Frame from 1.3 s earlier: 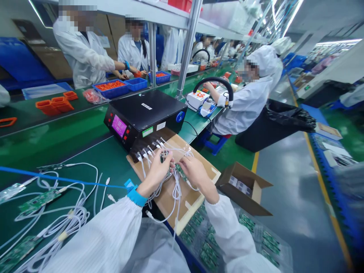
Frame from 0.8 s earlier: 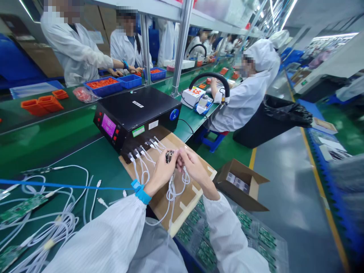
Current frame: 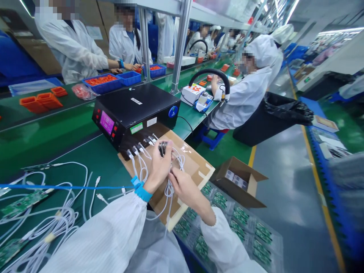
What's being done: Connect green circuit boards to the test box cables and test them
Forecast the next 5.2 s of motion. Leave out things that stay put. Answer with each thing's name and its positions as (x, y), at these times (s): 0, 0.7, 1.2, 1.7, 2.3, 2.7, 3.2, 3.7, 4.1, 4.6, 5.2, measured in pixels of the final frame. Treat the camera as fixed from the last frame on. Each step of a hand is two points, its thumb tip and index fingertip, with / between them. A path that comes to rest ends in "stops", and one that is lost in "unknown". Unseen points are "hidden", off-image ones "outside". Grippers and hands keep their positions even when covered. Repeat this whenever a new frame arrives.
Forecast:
stack of green circuit boards: (163, 149) (181, 196) (196, 229) (206, 233) (201, 198) (200, 198) (198, 197) (197, 202) (195, 206) (192, 210) (192, 215)
left hand: (172, 140)/(168, 144) (198, 185)/(188, 178) (201, 234)/(203, 219) (203, 236)/(204, 206) (189, 224)/(187, 209) (181, 226)/(185, 210) (184, 226)/(188, 210) (181, 225)/(186, 210) (182, 228)/(186, 212) (180, 231)/(185, 214) (179, 235)/(184, 219)
right hand: (168, 174)/(170, 181) (197, 206)/(187, 181) (196, 259)/(186, 234) (201, 245)/(189, 229) (207, 193)/(206, 194) (205, 193)/(203, 194) (204, 195)/(203, 196) unknown

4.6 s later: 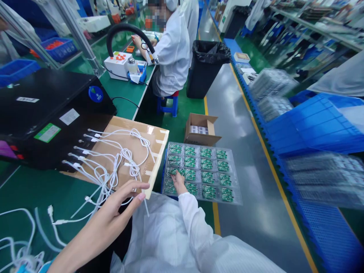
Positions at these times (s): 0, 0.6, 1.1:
stack of green circuit boards: (173, 173) (174, 176) (174, 182)
right hand: (177, 168)/(176, 169) (175, 173)/(178, 175) (174, 179)/(176, 181)

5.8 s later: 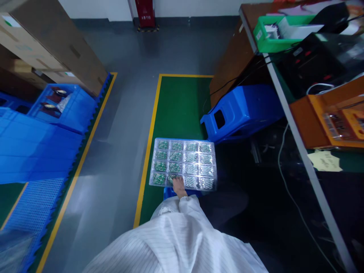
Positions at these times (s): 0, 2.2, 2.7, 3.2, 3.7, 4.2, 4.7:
right hand: (171, 184)/(172, 180) (159, 168)/(158, 168) unknown

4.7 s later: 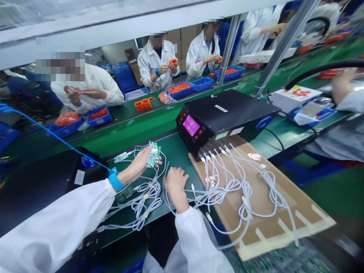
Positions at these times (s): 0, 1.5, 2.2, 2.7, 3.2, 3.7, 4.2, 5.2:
stack of green circuit boards: (153, 155) hidden (148, 150) (148, 151) (150, 151) (149, 152) (142, 149) (155, 156)
green circuit board: hidden hidden (156, 159) (157, 159) (158, 161) (156, 159) (164, 156) (181, 163)
white test cable: (167, 193) (172, 209) (167, 186) (167, 188) (168, 188) (165, 188) (169, 201) (162, 199)
right hand: (167, 175)/(172, 172) (166, 174)/(165, 175) (164, 172)/(162, 168) (164, 173)/(162, 169) (164, 173)/(162, 170) (162, 175)/(160, 173) (166, 175)/(167, 173) (180, 174)/(181, 164)

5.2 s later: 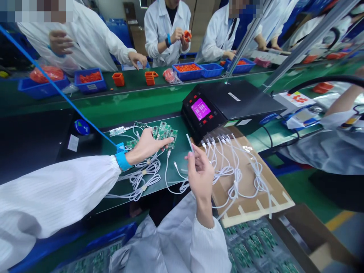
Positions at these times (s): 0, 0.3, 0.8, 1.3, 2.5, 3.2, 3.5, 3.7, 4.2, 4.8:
stack of green circuit boards: (164, 133) (168, 140) (168, 141) (168, 145) (171, 149) (177, 146) (176, 133) (174, 129) (172, 128) (189, 133)
green circuit board: (190, 143) (183, 144) (177, 142) (178, 144) (180, 147) (184, 145) (178, 143) stops
white test cable: (167, 174) (166, 178) (164, 178) (164, 179) (169, 181) (180, 184) (181, 186) (179, 186) (190, 197) (190, 197)
left hand: (176, 138)/(165, 140) (180, 147)/(175, 147) (180, 148)/(175, 147) (180, 150)/(175, 151) (180, 152)/(175, 155) (183, 150)/(179, 154) (181, 138)/(175, 142) (178, 135)/(171, 137) (175, 136)/(171, 133) (199, 132)/(195, 137)
right hand: (189, 153)/(189, 145) (183, 149)/(182, 139) (184, 147)/(182, 145) (186, 148)/(186, 145) (187, 149)/(185, 147) (190, 147)/(187, 145) (194, 147)/(190, 144) (180, 164)/(177, 163) (192, 154)/(191, 151) (188, 151)/(188, 149)

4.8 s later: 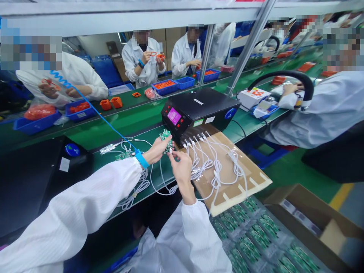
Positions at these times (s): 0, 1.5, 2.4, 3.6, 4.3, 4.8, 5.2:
stack of green circuit boards: (166, 138) (164, 138) hidden (173, 156) (170, 158) (168, 158) (157, 149)
green circuit board: (169, 146) (167, 144) hidden (181, 151) (179, 152) (177, 153) (170, 149)
white test cable: (162, 173) (162, 175) hidden (173, 172) (171, 173) (170, 173) (163, 169)
left hand: (173, 135)/(172, 140) (168, 141)/(167, 140) unknown
right hand: (169, 153)/(169, 152) (170, 171)/(165, 172) (184, 150)/(185, 147) (187, 144)/(184, 144) (184, 144)/(183, 144) (181, 143)/(180, 144) (175, 141)/(174, 143)

